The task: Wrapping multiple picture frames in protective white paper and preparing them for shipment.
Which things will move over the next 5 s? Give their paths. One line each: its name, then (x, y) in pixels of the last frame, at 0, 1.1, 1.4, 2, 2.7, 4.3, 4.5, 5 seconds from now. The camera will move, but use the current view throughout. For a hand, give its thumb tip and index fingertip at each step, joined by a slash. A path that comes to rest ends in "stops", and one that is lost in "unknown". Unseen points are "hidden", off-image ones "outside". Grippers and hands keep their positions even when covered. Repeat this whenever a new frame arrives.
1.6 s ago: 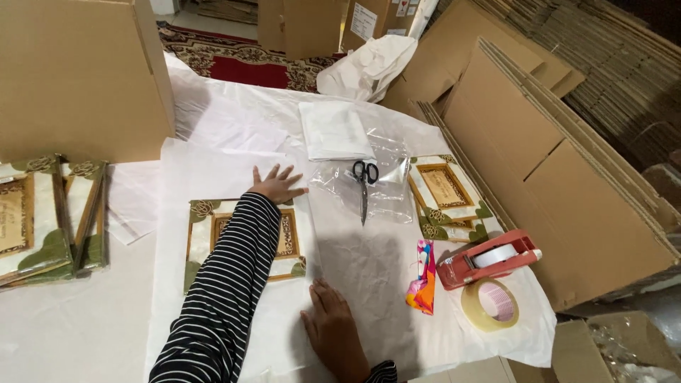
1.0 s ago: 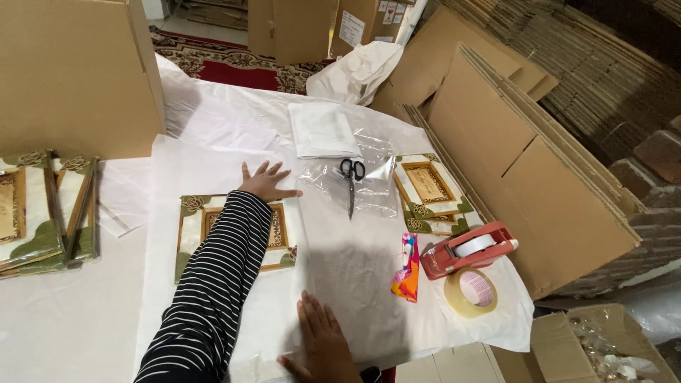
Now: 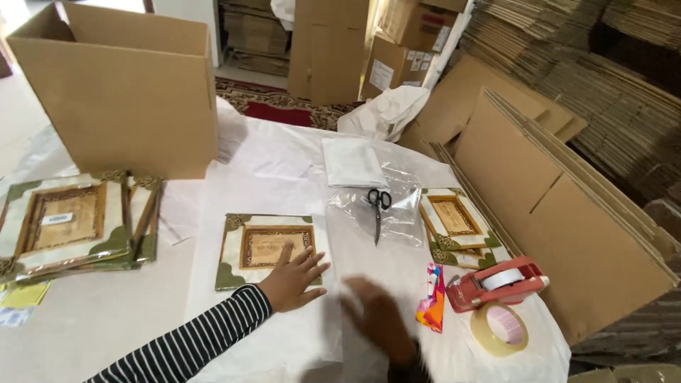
white wrapping paper sheet: (264, 271) (269, 274) (270, 276) (268, 274) (271, 274) (276, 269) (274, 274) (282, 266)
left hand: (325, 292)/(329, 263) (219, 260)/(222, 233) (211, 254)/(228, 231) (256, 217)/(240, 202) (261, 186)/(242, 173) unknown
right hand: (341, 300)/(345, 279) (320, 247)/(320, 236) (320, 246)/(320, 235) (320, 246)/(320, 235) (322, 250)/(322, 235) (324, 254)/(325, 240) (326, 254)/(327, 239) (324, 249)/(324, 237)

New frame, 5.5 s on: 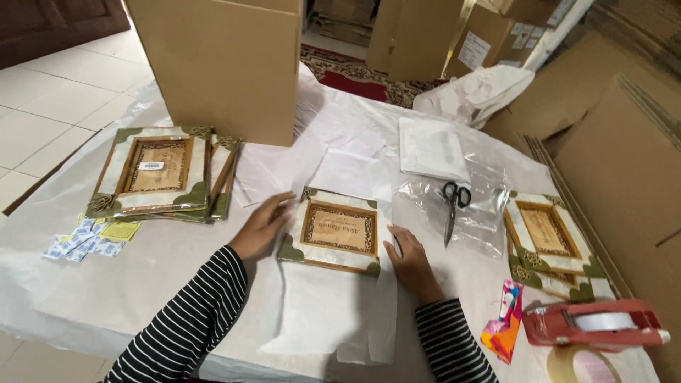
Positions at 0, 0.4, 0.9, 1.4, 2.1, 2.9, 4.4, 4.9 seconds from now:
left hand: (289, 217)/(295, 195) (297, 221)/(292, 199) (301, 227)/(298, 203) (304, 227)/(304, 199) (309, 235)/(298, 207) (291, 228)/(298, 207) (275, 274)/(286, 263) (278, 274)/(289, 269)
right hand: (385, 239)/(387, 226) (386, 235)/(387, 223) (384, 239)/(385, 226) (384, 238)/(381, 224) (383, 242)/(378, 233) (383, 243)/(380, 239) (391, 293)/(384, 276) (395, 284)/(384, 278)

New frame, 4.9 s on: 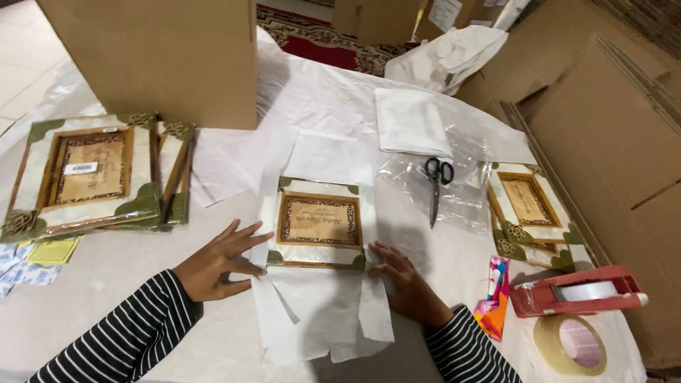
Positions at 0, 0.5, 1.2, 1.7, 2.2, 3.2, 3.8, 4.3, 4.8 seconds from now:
white wrapping paper sheet: (321, 243) (323, 217) (320, 212) (319, 207) (318, 210) (316, 210) stops
left hand: (252, 283)/(263, 276) (260, 259)/(263, 257) (258, 228)/(253, 238) (261, 222)/(256, 217) (261, 219)/(258, 207) (266, 209)/(261, 192) (265, 205)/(257, 174) (262, 203)/(265, 183) (264, 201)/(253, 179)
right hand: (382, 278)/(369, 274) (369, 265)/(373, 260) (379, 247)/(383, 257) (374, 231)/(377, 228) (371, 227)/(375, 225) (368, 215)/(376, 203) (367, 213)/(370, 202) stops

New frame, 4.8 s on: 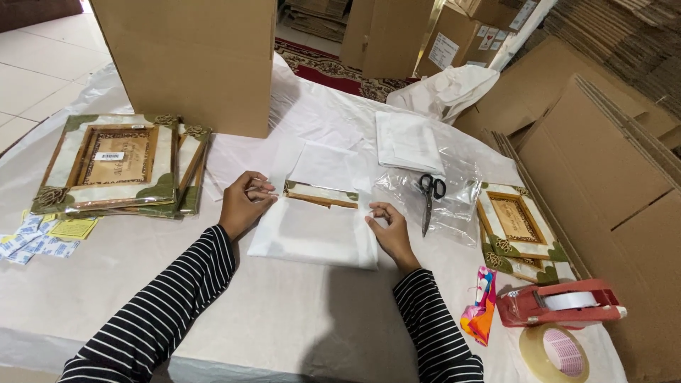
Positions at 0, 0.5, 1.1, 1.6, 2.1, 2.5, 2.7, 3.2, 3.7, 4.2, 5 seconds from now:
left hand: (274, 199)/(266, 179) (281, 197)/(280, 177) (283, 197)/(282, 177) (281, 198)/(277, 179) (281, 195)/(278, 174) (280, 196)/(278, 174) (278, 204)/(278, 180) (281, 210)/(283, 185) stops
right hand: (367, 219)/(370, 205) (366, 217)/(371, 192) (365, 217)/(366, 194) (363, 216)/(364, 193) (362, 214)/(362, 188) (361, 215)/(362, 190) (362, 220)/(360, 194) (361, 230)/(363, 196) (363, 226)/(364, 198) stops

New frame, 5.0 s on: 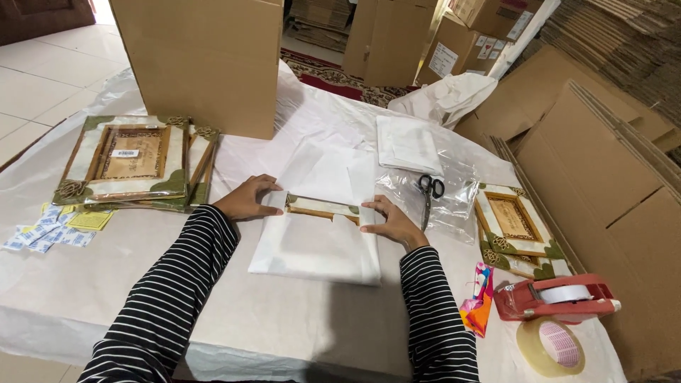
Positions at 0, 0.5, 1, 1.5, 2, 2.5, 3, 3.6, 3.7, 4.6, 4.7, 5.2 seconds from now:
white wrapping paper sheet: (320, 217) (318, 222) (318, 237) stops
left hand: (280, 215)/(279, 193) (279, 215)/(277, 176) (270, 216)/(281, 212) (271, 220)/(273, 217) (267, 226)/(274, 222) stops
right hand: (362, 234)/(362, 207) (360, 233)/(368, 210) (361, 234)/(366, 227) (365, 241)/(363, 237) (369, 245)/(366, 241) (368, 238)/(381, 214) (368, 236)/(380, 212) (370, 235)/(379, 212) (370, 236)/(378, 213) (372, 230)/(376, 222) (373, 231)/(375, 221) (375, 235)/(368, 234)

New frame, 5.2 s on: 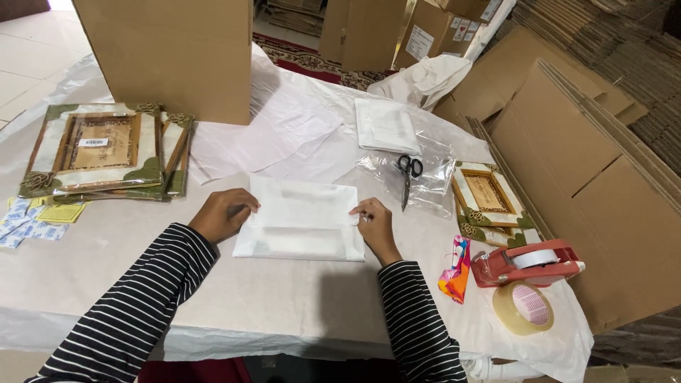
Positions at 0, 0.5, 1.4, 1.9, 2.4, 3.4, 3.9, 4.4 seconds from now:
left hand: (250, 209)/(257, 209) (251, 210)/(259, 210) (251, 204)/(250, 193) (251, 195)/(249, 194) (249, 192)/(248, 193) (253, 194)/(250, 193) (252, 193)/(250, 190) (251, 197)/(258, 198)

